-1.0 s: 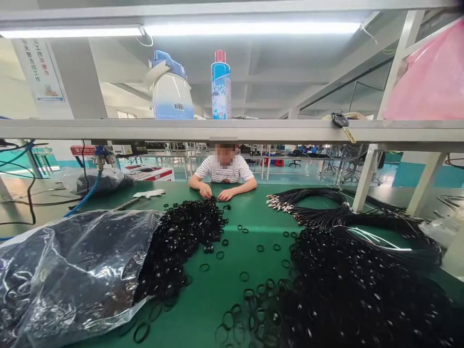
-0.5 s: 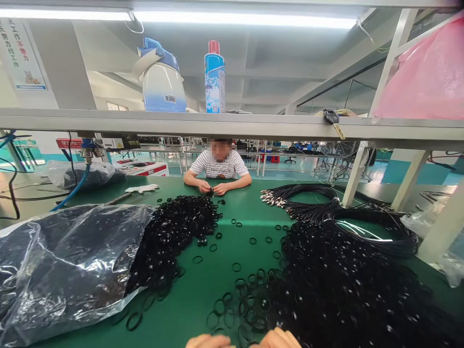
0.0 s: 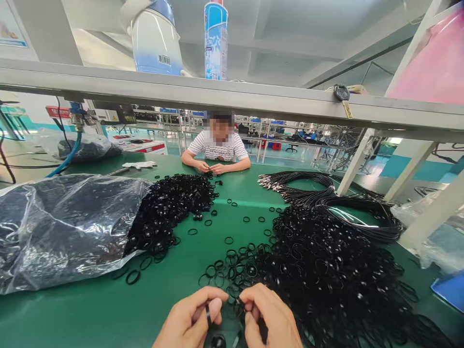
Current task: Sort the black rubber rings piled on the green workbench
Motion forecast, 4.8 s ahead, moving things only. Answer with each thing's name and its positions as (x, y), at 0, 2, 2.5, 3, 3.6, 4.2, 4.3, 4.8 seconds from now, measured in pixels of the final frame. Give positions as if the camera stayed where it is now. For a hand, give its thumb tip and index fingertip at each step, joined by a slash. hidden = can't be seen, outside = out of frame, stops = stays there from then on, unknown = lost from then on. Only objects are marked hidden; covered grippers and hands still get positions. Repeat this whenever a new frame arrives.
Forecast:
black rubber ring: hidden hidden hidden (221, 317) (208, 322) hidden hidden hidden
right hand: (254, 315)/(241, 308) (238, 305)/(225, 305) (236, 302)/(229, 315) (235, 322)/(227, 302) (235, 317)/(233, 293) (244, 313)/(230, 312) unknown

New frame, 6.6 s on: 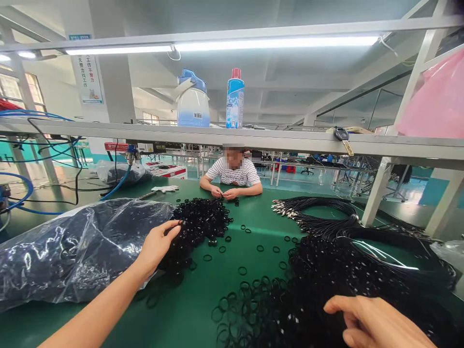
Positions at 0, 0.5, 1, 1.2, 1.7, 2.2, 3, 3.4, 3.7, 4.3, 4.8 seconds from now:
small bunch of black rubber rings: hidden hidden hidden (220, 256) (244, 267) (241, 267) (242, 292) (253, 307) (236, 282) (238, 279) (241, 282)
black rubber ring: hidden hidden hidden hidden (261, 276) (258, 263) hidden hidden hidden hidden hidden
black rubber ring: hidden hidden hidden hidden hidden hidden hidden (259, 302) (272, 290) (270, 292) (276, 291)
left hand: (183, 232)/(185, 229) (250, 279)/(255, 274) (237, 263)/(252, 253) (229, 243)/(243, 235) (249, 265)/(249, 262) (244, 262)/(247, 259) (245, 289)/(243, 308) (260, 304)/(265, 294) (239, 285)/(247, 279) (245, 279)/(245, 283) (248, 280)/(248, 289)

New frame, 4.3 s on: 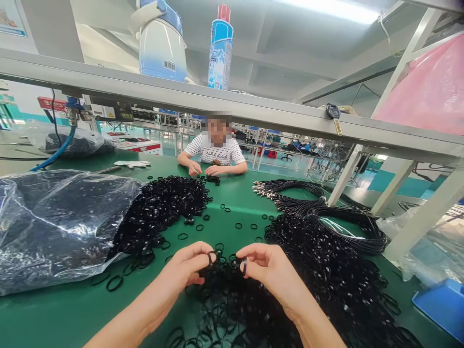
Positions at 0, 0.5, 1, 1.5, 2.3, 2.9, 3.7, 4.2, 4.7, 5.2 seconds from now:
small bunch of black rubber rings: (211, 258) (214, 262) (218, 270) (219, 266) (210, 255) (213, 258) (223, 278) (217, 276) (208, 276) (198, 318)
black rubber ring: (244, 268) (251, 267) (243, 270) (224, 284) (240, 265) (247, 261) (239, 272) (233, 278) (242, 272) (213, 306)
left hand: (218, 258)/(219, 262) (222, 258)/(221, 268) (230, 272)/(231, 277) (229, 262)/(225, 271) (209, 249)/(211, 264) (215, 252)/(220, 255) (231, 273)/(232, 279) (227, 272)/(230, 276) (222, 272)/(218, 280) (206, 302)/(211, 308)
right hand: (240, 269)/(234, 260) (245, 269)/(243, 256) (243, 275)/(234, 261) (230, 284)/(228, 276) (242, 260)/(240, 259) (249, 263)/(242, 256) (245, 273)/(230, 263) (239, 275)/(233, 278) (243, 276)/(233, 282) (216, 304)/(209, 312)

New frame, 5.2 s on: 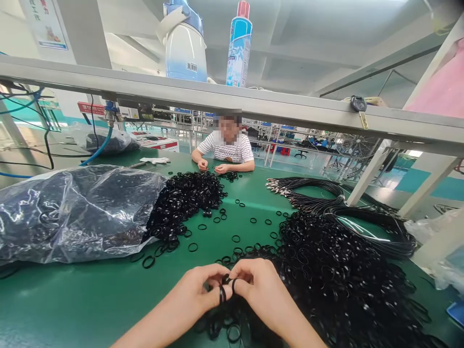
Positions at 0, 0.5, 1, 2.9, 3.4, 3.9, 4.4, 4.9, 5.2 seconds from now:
small bunch of black rubber rings: (222, 294) (202, 291) (202, 280) hidden hidden hidden hidden hidden hidden
black rubber ring: (234, 286) (224, 327) (237, 280) hidden hidden hidden hidden hidden hidden
left hand: (228, 281)/(233, 287) (208, 291)/(213, 291) (209, 278)/(214, 282) (238, 288)/(244, 283) (262, 245)/(266, 248) (260, 247)/(257, 261) (261, 272)/(267, 266) (257, 259)/(255, 248) (253, 257)/(256, 252)
right hand: (236, 285)/(230, 290) (232, 317)/(218, 316) (237, 281)/(231, 280) (302, 265)/(281, 264) (282, 252)/(275, 251) (266, 280)/(263, 264) (286, 256)/(275, 252) (292, 251)/(287, 253) (279, 261)/(276, 265)

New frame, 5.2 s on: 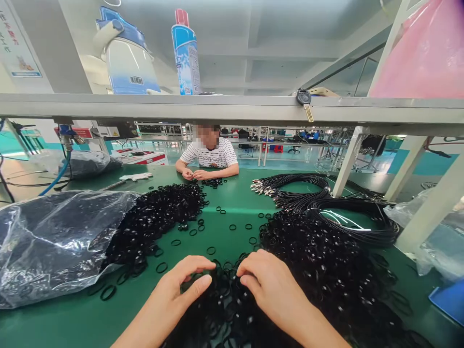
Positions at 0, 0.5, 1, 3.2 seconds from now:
left hand: (212, 278)/(219, 270) (191, 277)/(198, 284) (197, 298)/(195, 297) (257, 260)/(267, 260)
right hand: (243, 277)/(239, 282) (260, 283)/(242, 281) (275, 275)/(251, 269) (210, 307)/(210, 292)

